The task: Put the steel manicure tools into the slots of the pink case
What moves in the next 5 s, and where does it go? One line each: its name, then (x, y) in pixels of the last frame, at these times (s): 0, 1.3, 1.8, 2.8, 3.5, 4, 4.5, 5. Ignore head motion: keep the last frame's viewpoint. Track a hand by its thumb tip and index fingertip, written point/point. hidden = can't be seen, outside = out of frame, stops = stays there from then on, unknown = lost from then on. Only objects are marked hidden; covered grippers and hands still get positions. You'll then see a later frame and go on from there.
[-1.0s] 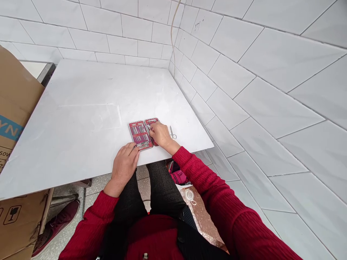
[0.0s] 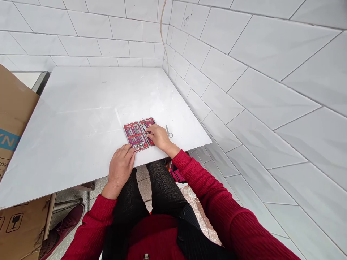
small steel scissors: (169, 132) (172, 135) (171, 135) (174, 138) (177, 143) (164, 140) (160, 144) (157, 143)
right hand: (147, 135)/(144, 133) (174, 138)/(175, 136) (175, 139)/(176, 140) (175, 142)/(174, 139) (183, 147)/(179, 144) (164, 142)/(160, 139) (158, 150)/(156, 145) (156, 148)/(154, 144)

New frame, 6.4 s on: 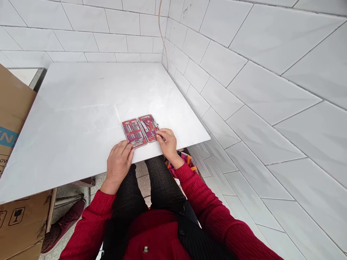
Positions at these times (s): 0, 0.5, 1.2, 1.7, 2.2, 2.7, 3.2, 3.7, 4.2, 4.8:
large steel nail clipper: (138, 142) (138, 142) (138, 142) (138, 144) (147, 139) (103, 140) (102, 144) stops
right hand: (158, 135)/(154, 133) (159, 136)/(155, 135) (140, 144)/(136, 138) (142, 144)/(142, 142) (151, 141)/(151, 138) (109, 140)/(110, 138) (127, 128)/(128, 130) (127, 126)/(129, 126) (126, 132)/(126, 130) (120, 121)/(124, 122)

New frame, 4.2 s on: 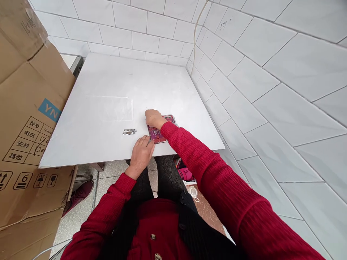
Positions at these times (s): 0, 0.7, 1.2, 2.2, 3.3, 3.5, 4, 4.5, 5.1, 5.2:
slim steel manicure tool: hidden (146, 117) (143, 120) (135, 128) stops
slim steel manicure tool: hidden hidden hidden hidden hidden (154, 124) (140, 114) (137, 125) stops
right hand: (148, 125)/(148, 124) (145, 114)/(148, 117) unknown

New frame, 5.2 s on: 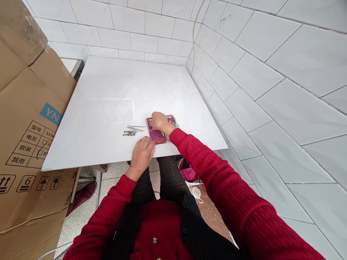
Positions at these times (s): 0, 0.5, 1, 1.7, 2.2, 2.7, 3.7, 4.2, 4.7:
slim steel manicure tool: hidden (152, 127) (140, 121) (130, 128) (134, 129) (134, 129) (134, 129) (134, 129) hidden
slim steel manicure tool: hidden hidden hidden hidden hidden (159, 127) (154, 123) (151, 121) (129, 128)
right hand: (155, 126)/(152, 123) (152, 126)/(151, 128) (141, 120)/(140, 120) (133, 124)/(131, 126) (160, 124)/(160, 124) (159, 123)/(158, 124) unknown

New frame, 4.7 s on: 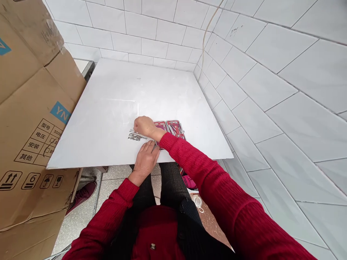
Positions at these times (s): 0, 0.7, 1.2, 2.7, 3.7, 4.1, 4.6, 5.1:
slim steel manicure tool: hidden hidden (167, 133) (142, 121) (138, 127) (142, 130) stops
right hand: (139, 127)/(138, 128) (164, 128)/(165, 128) (166, 131)/(164, 130) (143, 120)/(142, 121) (142, 129)/(139, 128) (166, 117)/(163, 118) (179, 121)/(178, 120) (177, 121)/(176, 122)

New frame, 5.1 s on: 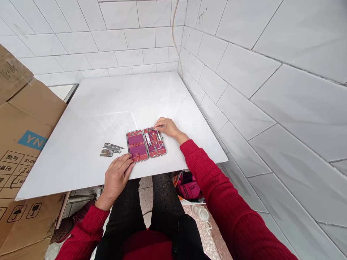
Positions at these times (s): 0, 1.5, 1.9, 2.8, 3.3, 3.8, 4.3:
steel cuticle nipper: (154, 138) (154, 138) (154, 134) (165, 128) stops
small steel nail clipper: (149, 139) (149, 139) (149, 139) (149, 139) (148, 139) (162, 141) (173, 131)
right hand: (155, 129)/(154, 130) (155, 127)/(161, 131) (159, 125)/(159, 128) (165, 120)/(166, 123) (147, 143)/(153, 145) (162, 146)/(165, 149) (171, 132)/(173, 132)

